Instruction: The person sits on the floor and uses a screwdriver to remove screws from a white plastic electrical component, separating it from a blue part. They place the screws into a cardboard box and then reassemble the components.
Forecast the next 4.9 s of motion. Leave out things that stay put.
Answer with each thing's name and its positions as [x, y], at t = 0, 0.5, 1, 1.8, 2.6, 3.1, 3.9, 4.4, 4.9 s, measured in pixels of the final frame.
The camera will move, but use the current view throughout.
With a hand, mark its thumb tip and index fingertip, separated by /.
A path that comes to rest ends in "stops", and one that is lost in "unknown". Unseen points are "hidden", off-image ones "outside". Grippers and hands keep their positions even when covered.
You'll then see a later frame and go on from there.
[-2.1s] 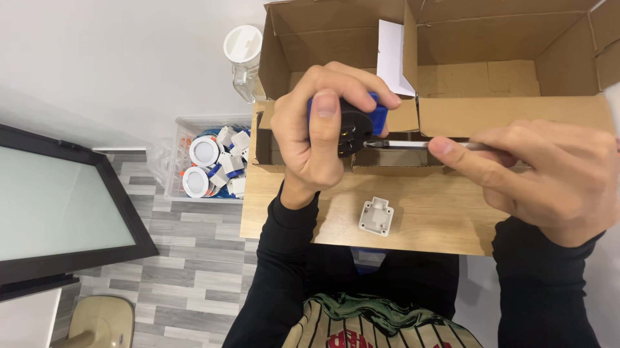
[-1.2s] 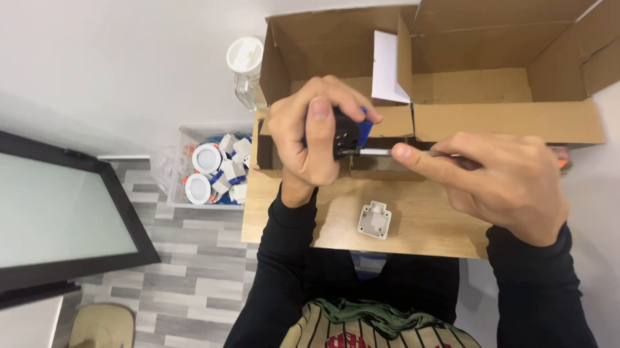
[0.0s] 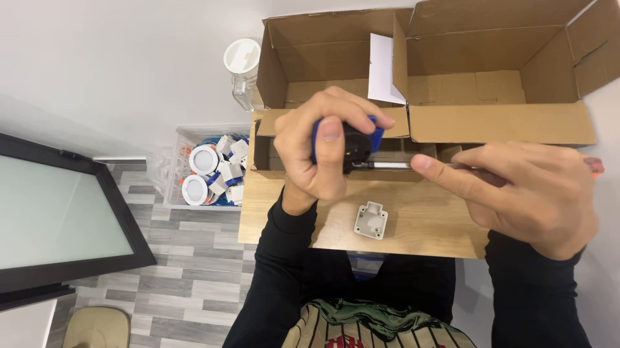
blue flip-lid socket with black back: [353, 142] [350, 143] [347, 140] [345, 92] [369, 83] [369, 110] [398, 94] [405, 109] [397, 111]
orange-handled screwdriver: [470, 166] [475, 154] [476, 151] [483, 118] [467, 263] [520, 292] [461, 166] [458, 158] [485, 141]
left hand: [333, 119]/[370, 129] [330, 119]/[368, 132] [328, 112]/[364, 125] [336, 113]/[359, 59] [404, 100]/[372, 38] [411, 152]/[348, 67] [403, 138]/[404, 39] [384, 99]/[421, 56] [367, 91]/[419, 66]
right hand: [483, 146]/[423, 161] [482, 130]/[429, 148] [479, 139]/[416, 150] [479, 115]/[469, 90] [382, 293]/[404, 255] [426, 283]/[471, 302] [392, 160]/[432, 104] [389, 130]/[418, 93] [439, 154]/[438, 85]

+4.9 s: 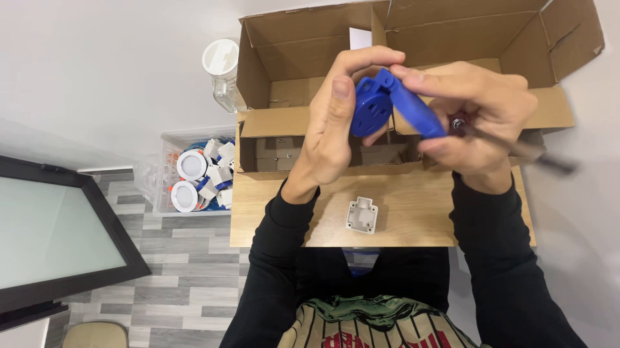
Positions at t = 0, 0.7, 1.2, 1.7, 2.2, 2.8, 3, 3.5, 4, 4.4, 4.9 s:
blue flip-lid socket with black back: [378, 103] [379, 110] [377, 105] [388, 111] [387, 111] [380, 108] [387, 102] [395, 98] [390, 103] [369, 93] [327, 73]
orange-handled screwdriver: [465, 129] [498, 94] [491, 119] [465, 134] [451, 137] [470, 135] [490, 130] [484, 132] [488, 130] [465, 125] [398, 182]
left hand: [345, 85]/[397, 58] [355, 83]/[409, 74] [352, 83]/[402, 59] [354, 85]/[398, 54] [354, 92]/[397, 48] [379, 111]/[381, 42] [403, 126]/[375, 40] [417, 126]/[383, 61] [390, 113]/[368, 89] [368, 103]/[354, 65] [350, 65]/[322, 52]
right hand: [421, 144]/[416, 76] [490, 81]/[416, 95] [466, 126]/[419, 77] [387, 154]/[409, 91] [372, 140]/[402, 88] [392, 134]/[419, 77] [436, 112]/[440, 58] [419, 97]/[433, 65] [408, 106]/[441, 91] [396, 105]/[436, 89] [374, 198]/[352, 174]

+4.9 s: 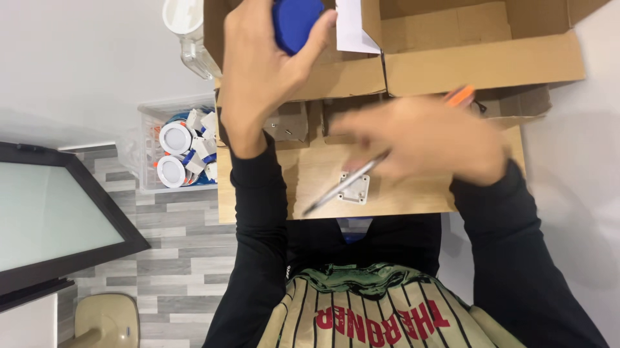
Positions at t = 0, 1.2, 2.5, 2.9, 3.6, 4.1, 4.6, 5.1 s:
blue flip-lid socket with black back: [297, 22] [296, 50] stops
orange-handled screwdriver: [389, 151] [398, 148] [474, 166] [473, 168] [472, 175] [470, 178] [456, 183] [455, 185]
white plastic socket housing: [354, 188] [350, 145] [399, 116] [399, 118] [400, 125] [401, 126] [397, 120] [397, 120]
left hand: [331, 12]/outside [339, 25]/[324, 14] [376, 163]/[409, 28] [372, 151]/[407, 27] [368, 155]/[413, 32] [370, 156]/[411, 34] [367, 166]/[396, 33] [366, 172]/[392, 33]
right hand: [364, 169]/[339, 144] [370, 177]/[342, 128] [396, 155]/[442, 97] [394, 157]/[442, 104] [399, 165]/[449, 119] [403, 167]/[440, 129] [389, 171]/[402, 53] [385, 177]/[404, 53]

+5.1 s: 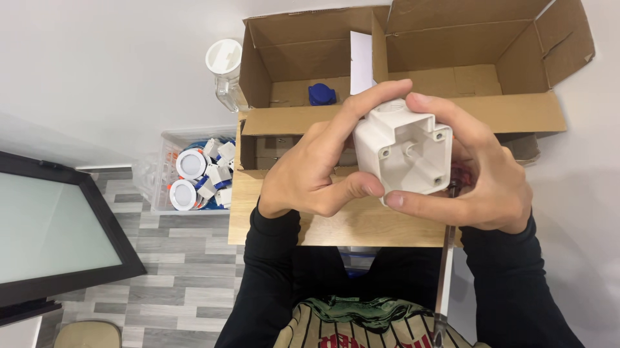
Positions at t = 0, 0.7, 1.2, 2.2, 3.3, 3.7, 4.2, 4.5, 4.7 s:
orange-handled screwdriver: [452, 210] [451, 211] [452, 213] [450, 211] [457, 197] [461, 190] [468, 188] stops
white plastic socket housing: [403, 152] [403, 153] [404, 155] [402, 157] [392, 142] [379, 146] [393, 143] [398, 142] [398, 142]
left hand: [379, 186]/[400, 86] [377, 189]/[398, 88] [379, 194]/[401, 87] [386, 203]/[400, 96] [405, 189]/[357, 83] [391, 183]/[345, 108] [401, 182]/[350, 136] [395, 178]/[352, 142] [392, 180]/[356, 143]
right hand: [391, 201]/[409, 101] [404, 191]/[413, 106] [405, 192]/[412, 108] [404, 197]/[414, 115] [385, 174]/[441, 158] [409, 177]/[432, 138] [429, 166]/[446, 137] stops

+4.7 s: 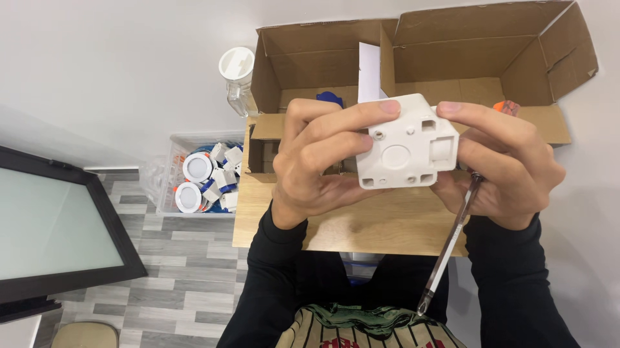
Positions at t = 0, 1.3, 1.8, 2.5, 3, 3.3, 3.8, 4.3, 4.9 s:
orange-handled screwdriver: [471, 193] [471, 194] [472, 190] [490, 126] [498, 118] [508, 124] [449, 183] [446, 209] [448, 211]
white plastic socket housing: [405, 143] [404, 142] [404, 129] [414, 76] [413, 95] [410, 108] [410, 108] hidden hidden
left hand: [398, 181]/[364, 145] [411, 168]/[405, 137] [421, 159]/[402, 121] [400, 99]/[409, 55] [421, 117]/[414, 78] [412, 100]/[401, 70] [241, 141]/[231, 132] [220, 196]/[211, 191] [244, 204]/[228, 193]
right hand: [436, 170]/[453, 142] [431, 163]/[452, 156] [425, 150]/[449, 147] [434, 107]/[462, 65] [438, 94]/[468, 65] [442, 100]/[476, 72] [417, 191]/[424, 170] [426, 202]/[428, 201] [424, 205]/[423, 204]

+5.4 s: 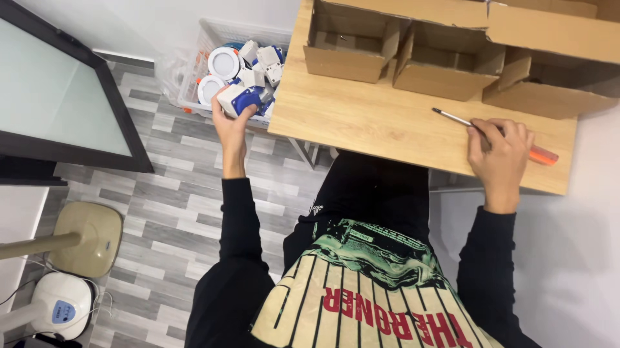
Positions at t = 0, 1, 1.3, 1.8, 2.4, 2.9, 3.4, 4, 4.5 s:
assembled white and blue socket: [239, 101] [415, 143] [421, 138] [423, 136] [423, 136] [425, 137] [424, 139] [421, 140] [418, 141]
small white threaded cap: hidden [412, 134] [416, 132] [416, 133] [416, 133] [419, 133] [422, 129] [415, 107] [439, 50]
left hand: [255, 107]/[231, 89] [410, 160]/[396, 140] [414, 160]/[419, 122] [423, 134]/[429, 121] [418, 137]/[429, 119] [421, 139]/[417, 132] [419, 137]/[430, 117] [418, 116]/[415, 110] [426, 69]/[427, 60]
right hand: [474, 128]/[474, 124] [403, 153]/[420, 124] [407, 151]/[421, 123] [411, 152]/[425, 121] [410, 150]/[428, 121] [409, 153]/[429, 121] stops

